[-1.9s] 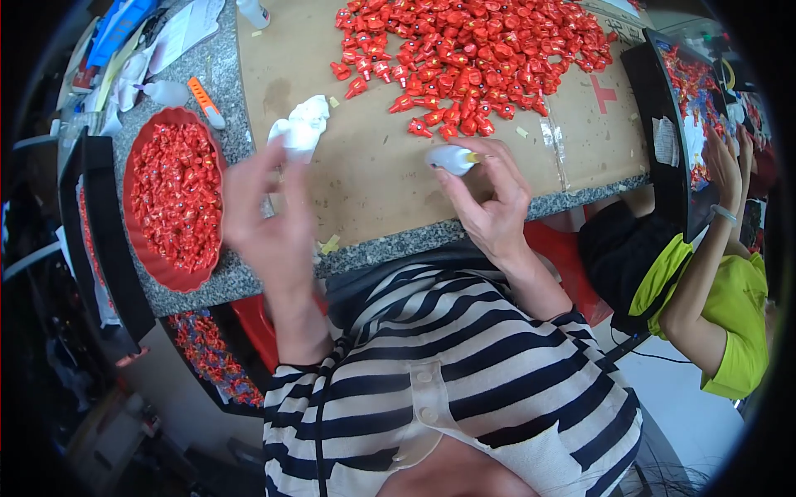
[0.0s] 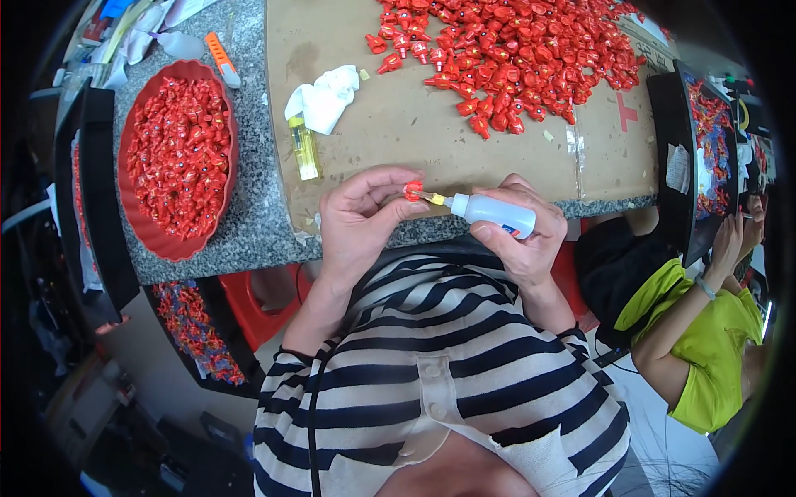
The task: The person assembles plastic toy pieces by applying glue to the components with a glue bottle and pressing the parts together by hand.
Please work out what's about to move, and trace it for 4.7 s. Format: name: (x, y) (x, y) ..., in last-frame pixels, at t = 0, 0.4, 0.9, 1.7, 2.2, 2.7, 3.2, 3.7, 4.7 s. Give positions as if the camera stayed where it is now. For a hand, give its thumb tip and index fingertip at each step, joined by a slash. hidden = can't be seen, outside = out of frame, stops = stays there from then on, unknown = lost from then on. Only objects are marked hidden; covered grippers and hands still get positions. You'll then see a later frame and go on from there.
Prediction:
white glue bottle with yellow nozzle: (493, 215) (493, 214) (496, 216) (500, 218) (503, 210) (501, 208) (483, 167) (434, 133) (434, 133)
left hand: (418, 206)/(410, 174) (419, 206)/(411, 174) (418, 204)/(412, 175) (416, 201)/(409, 172) (415, 199)/(410, 170) (418, 200)/(412, 166) (411, 204)/(401, 177) (402, 206)/(390, 180) (400, 208)/(390, 181)

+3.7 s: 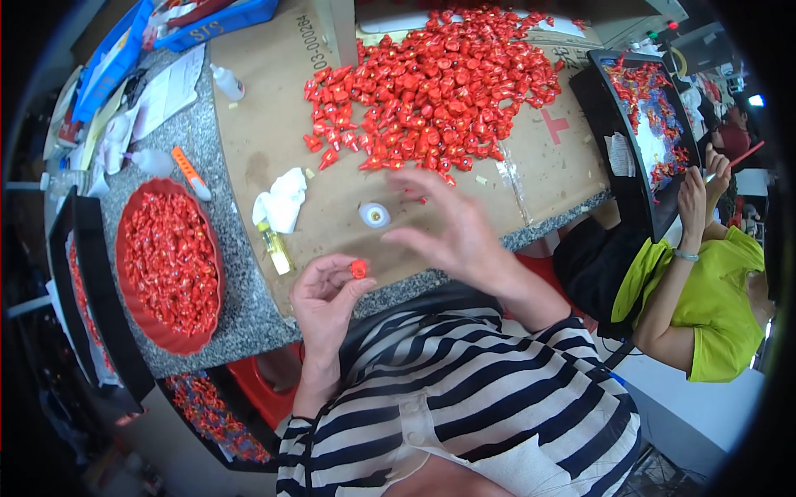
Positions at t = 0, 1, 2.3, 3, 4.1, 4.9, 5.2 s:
white glue bottle with yellow nozzle: (373, 215) (373, 215) (373, 215) (373, 215) (373, 215) (375, 213) (445, 208)
red cone-shaped toy piece: (359, 268) (360, 270) (392, 277) (394, 280) (391, 280) hidden hidden
left hand: (367, 278)/(351, 258) (366, 280)/(351, 259) (398, 284)/(389, 265) (392, 283)/(388, 269) (392, 286)/(386, 270) (207, 252)/(184, 239) (369, 174)/(366, 152)
right hand: (395, 218)/(398, 172) (435, 18)/(441, 15) (409, 271)/(401, 258) (406, 277)/(403, 264) (404, 278)/(399, 264) (382, 231)/(384, 195) (432, 219)/(442, 190)

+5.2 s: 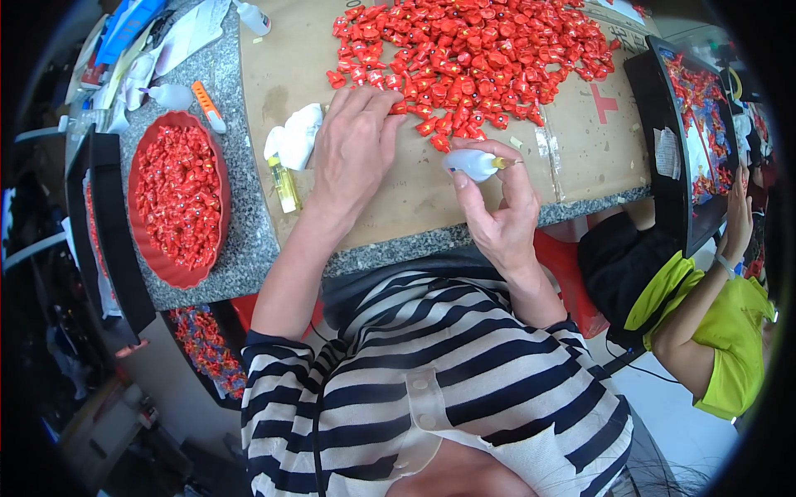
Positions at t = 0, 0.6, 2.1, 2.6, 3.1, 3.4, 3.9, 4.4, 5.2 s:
white glue bottle with yellow nozzle: (473, 164) (426, 181) hidden (464, 221) (469, 220) (469, 219) (469, 215) (436, 190) (385, 155)
red cone-shaped toy piece: (399, 108) (401, 207) (385, 206) (382, 204) (380, 201) (380, 202) (383, 203) (385, 202) (373, 211)
left hand: (396, 118)/(395, 95) (400, 220)/(399, 189) (388, 219)/(380, 193) (386, 218)/(379, 192) (385, 214)/(375, 189) (384, 215)/(374, 189) (386, 216)/(380, 190) (385, 216)/(380, 188) (374, 227)/(367, 202)
right hand: (457, 175)/(473, 146) (408, 194)/(422, 156) unknown

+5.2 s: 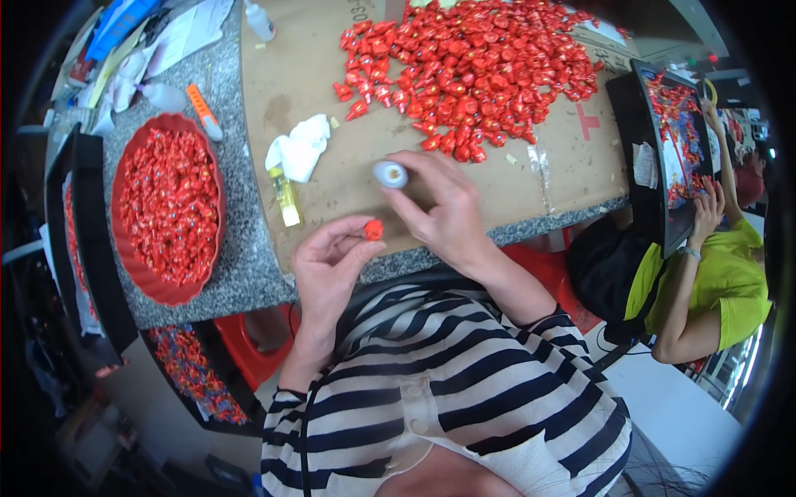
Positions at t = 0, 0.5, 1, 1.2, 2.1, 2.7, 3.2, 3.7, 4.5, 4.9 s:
white glue bottle with yellow nozzle: (391, 174) (383, 175) (383, 175) (383, 175) (383, 175) (383, 175) (383, 175) (383, 175) (411, 176) (505, 183)
red cone-shaped toy piece: (373, 229) (372, 237) (373, 232) (373, 235) (406, 233) (408, 241) (407, 244) (406, 244) hidden hidden
left hand: (375, 244)/(367, 220) (374, 250)/(366, 226) (374, 245)/(366, 222) (374, 250)/(367, 225) (408, 243)/(401, 222) (403, 246)/(403, 230) (401, 247)/(401, 232) (400, 250)/(399, 233) (278, 190)/(267, 172) (424, 157)/(419, 140)
right hand: (397, 193)/(400, 163) outside outside (483, 2)/outside (427, 230)/(419, 215) (421, 238)/(416, 225) (421, 242)/(415, 228) (418, 243)/(414, 229) (409, 195)/(417, 167) (485, 191)/(502, 165)

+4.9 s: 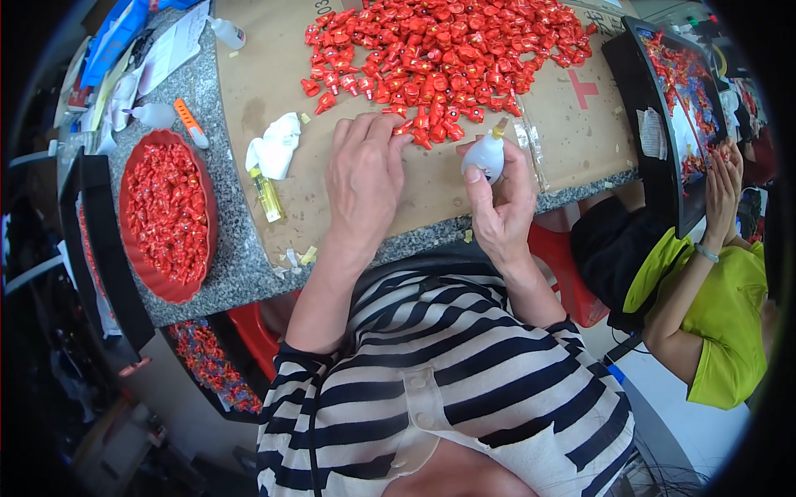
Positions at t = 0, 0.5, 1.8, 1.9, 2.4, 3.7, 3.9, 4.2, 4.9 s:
white glue bottle with yellow nozzle: (484, 158) (415, 179) (430, 230) (429, 228) (433, 226) (441, 223) (439, 218) (437, 218) (365, 135)
red cone-shaped toy piece: (403, 128) (378, 206) (360, 217) stops
left hand: (401, 139)/(394, 122) (385, 219)/(371, 187) (367, 228)/(358, 201) stops
right hand: (467, 169)/(485, 140) (398, 199)/(399, 166) (420, 246)/(422, 210) (420, 245)/(421, 209) (422, 242)/(423, 208) (428, 237)/(430, 204) (428, 234)/(430, 201) (424, 232)/(426, 200) (371, 155)/(369, 121)

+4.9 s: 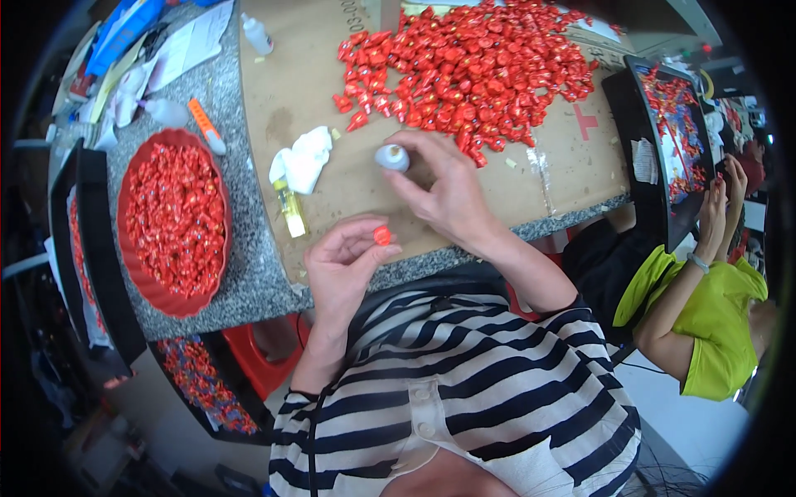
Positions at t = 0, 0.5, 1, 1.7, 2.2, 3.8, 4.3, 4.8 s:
red cone-shaped toy piece: (383, 235) (379, 243) (379, 237) (393, 242) (411, 249) (415, 251) (410, 251) (405, 250)
small red toy part: hidden hidden hidden (476, 130) (440, 228) (423, 242) (418, 241) hidden
left hand: (388, 247)/(377, 223) (382, 254)/(376, 233) (384, 250)/(376, 226) (397, 254)/(390, 226) (418, 262)/(412, 233) (415, 257)/(408, 244) unknown
right hand: (395, 177)/(395, 145) outside outside (487, 117)/(460, 116) (454, 212)/(430, 209) (427, 248)/(421, 236) (422, 248)/(417, 237) unknown

